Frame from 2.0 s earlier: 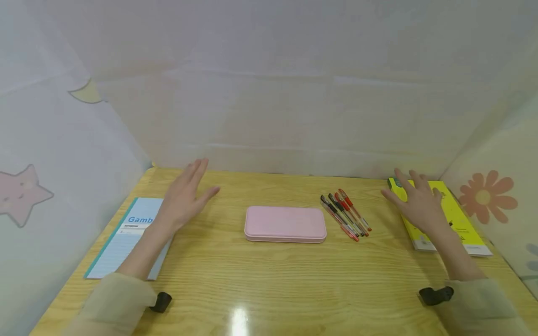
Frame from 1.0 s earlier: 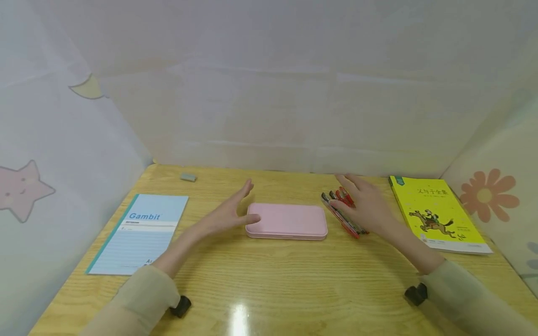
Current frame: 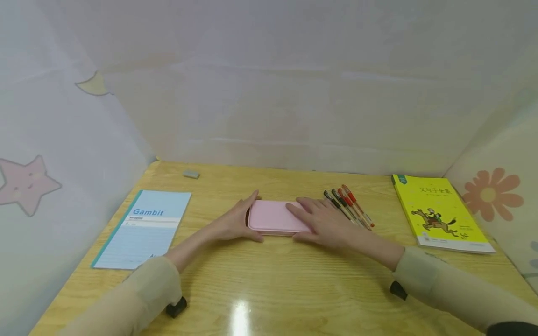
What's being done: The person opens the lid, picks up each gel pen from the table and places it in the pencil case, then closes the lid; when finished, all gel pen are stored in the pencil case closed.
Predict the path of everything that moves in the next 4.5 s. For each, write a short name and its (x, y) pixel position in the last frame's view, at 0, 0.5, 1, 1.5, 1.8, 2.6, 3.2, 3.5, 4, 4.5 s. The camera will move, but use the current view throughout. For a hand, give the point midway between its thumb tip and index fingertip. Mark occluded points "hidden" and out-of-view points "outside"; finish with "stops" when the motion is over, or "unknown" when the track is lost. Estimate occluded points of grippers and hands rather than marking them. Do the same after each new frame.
right hand: (283, 220) (283, 221) (283, 221) (284, 220) (284, 221) (284, 222) (285, 214) (285, 208) (287, 196) (290, 185)

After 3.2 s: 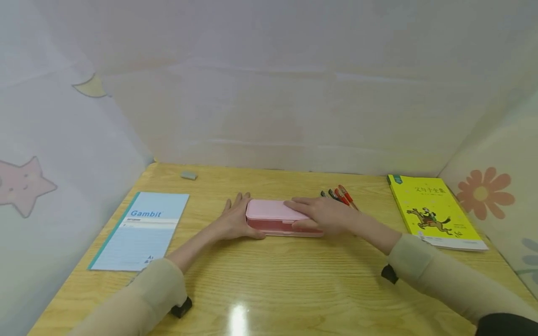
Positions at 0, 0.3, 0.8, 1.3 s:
right hand: (282, 214) (283, 208) (285, 196) (288, 186)

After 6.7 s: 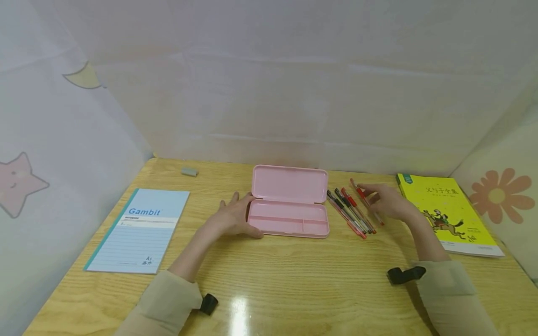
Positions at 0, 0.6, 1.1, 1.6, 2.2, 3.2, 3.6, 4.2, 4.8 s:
red gel pen: (367, 202) (365, 192) (356, 177) (337, 170) (317, 172) (297, 184) (296, 191) (293, 201) (292, 206)
right hand: (355, 197) (354, 184) (347, 169) (329, 163) (308, 163) (286, 179) (283, 189) (280, 199) (279, 205)

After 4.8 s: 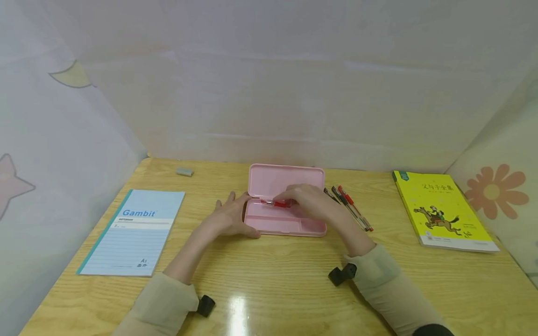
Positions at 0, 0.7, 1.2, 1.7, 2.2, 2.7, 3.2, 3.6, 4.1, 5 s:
red gel pen: (355, 208) (355, 208) (355, 208) (355, 208) (355, 208) (355, 208) (355, 208) (355, 208) (356, 208) (357, 186)
right hand: (276, 205) (278, 206) (286, 191) (323, 172) (337, 174) (341, 185) (343, 193) (343, 197) (343, 201) (347, 179)

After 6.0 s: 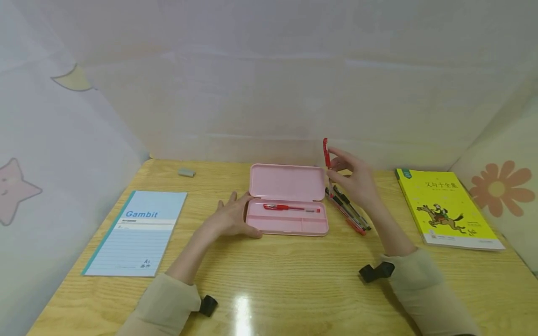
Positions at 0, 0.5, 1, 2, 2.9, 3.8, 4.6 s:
red gel pen: (328, 168) (312, 170) (298, 181) (292, 204) (292, 211) stops
right hand: (320, 161) (302, 164) (288, 178) (279, 203) (279, 210) (282, 211) (317, 178)

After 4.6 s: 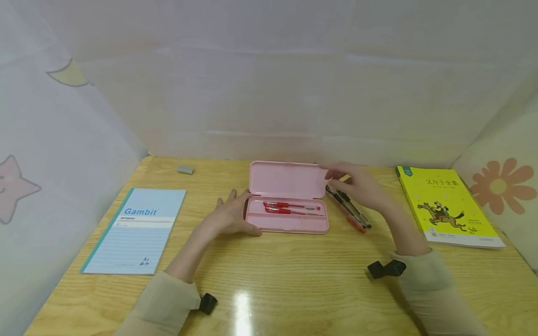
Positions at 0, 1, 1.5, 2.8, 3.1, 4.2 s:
black gel pen: (352, 205) (352, 205) (352, 205) (357, 206) (358, 201) (322, 180)
right hand: (317, 176) (341, 183) (340, 194) (345, 200) (346, 196) (312, 175)

